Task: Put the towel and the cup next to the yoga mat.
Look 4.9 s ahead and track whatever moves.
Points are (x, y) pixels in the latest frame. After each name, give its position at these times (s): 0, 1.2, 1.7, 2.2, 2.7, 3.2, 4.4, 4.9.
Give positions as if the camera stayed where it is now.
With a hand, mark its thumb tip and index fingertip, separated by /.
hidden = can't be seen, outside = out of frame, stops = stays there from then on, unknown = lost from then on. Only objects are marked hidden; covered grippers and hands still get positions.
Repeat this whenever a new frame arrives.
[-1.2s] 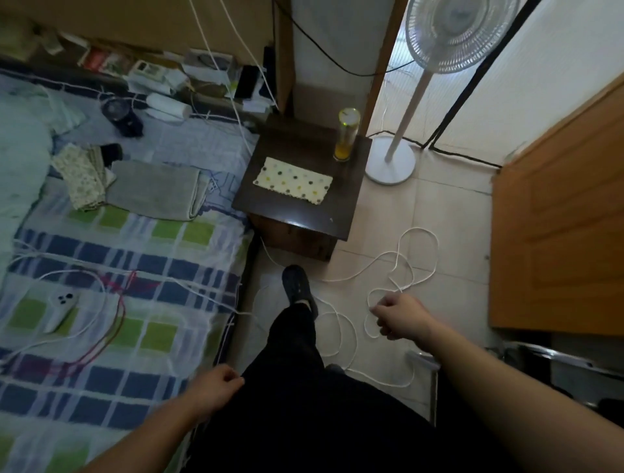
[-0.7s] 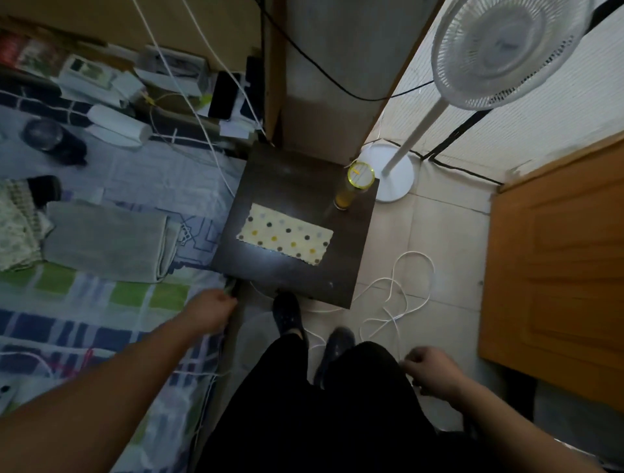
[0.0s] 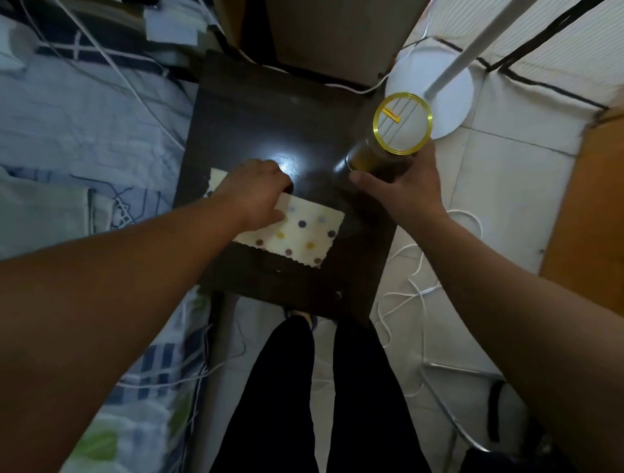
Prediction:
cream polka-dot towel: (278, 220) (180, 414) outside outside outside outside outside outside
clear cup with gold-rimmed lid: (385, 143) (349, 261) (411, 326) (290, 447) outside outside outside outside
left hand: (285, 216)/(288, 190) (177, 392)/(167, 432) outside outside outside outside outside outside
right hand: (352, 177)/(399, 136) (314, 313)/(359, 238) (404, 382)/(412, 302) outside/(298, 406) outside outside outside outside

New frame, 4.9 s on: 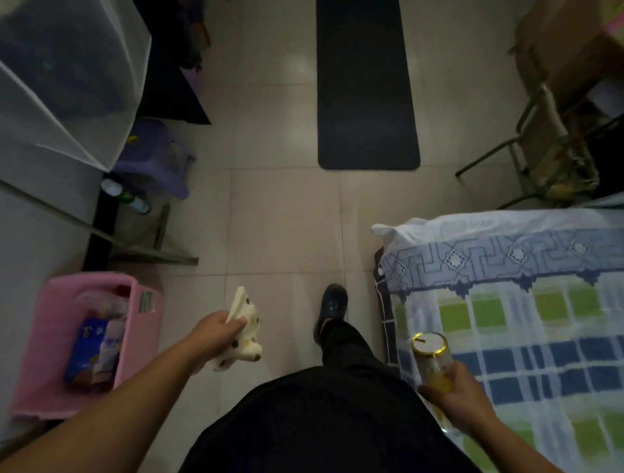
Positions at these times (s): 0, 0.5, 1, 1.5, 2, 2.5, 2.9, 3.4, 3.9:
cream polka-dot towel: (242, 334) (205, 237) (176, 106) (223, 29) (269, 63) (290, 102) (291, 104) (290, 102) (289, 112)
clear cup with gold-rimmed lid: (435, 372) (396, 178) (352, 114) (347, 71) (319, 65) (309, 97) (314, 96) (315, 108) (315, 107)
left hand: (245, 320)/(244, 324) (202, 229)/(202, 234) (186, 92)/(184, 104) (225, 25)/(226, 26) (264, 59)/(266, 65) (289, 96)/(291, 101) (288, 96)/(291, 103) (287, 101)/(284, 108) (283, 119)/(285, 120)
right hand: (417, 392)/(437, 373) (382, 187)/(397, 180) (334, 117)/(351, 110) (333, 69)/(346, 67) (307, 62)/(320, 62) (299, 98)/(308, 95) (303, 97)/(312, 94) (303, 105)/(312, 108) (304, 120)/(305, 122)

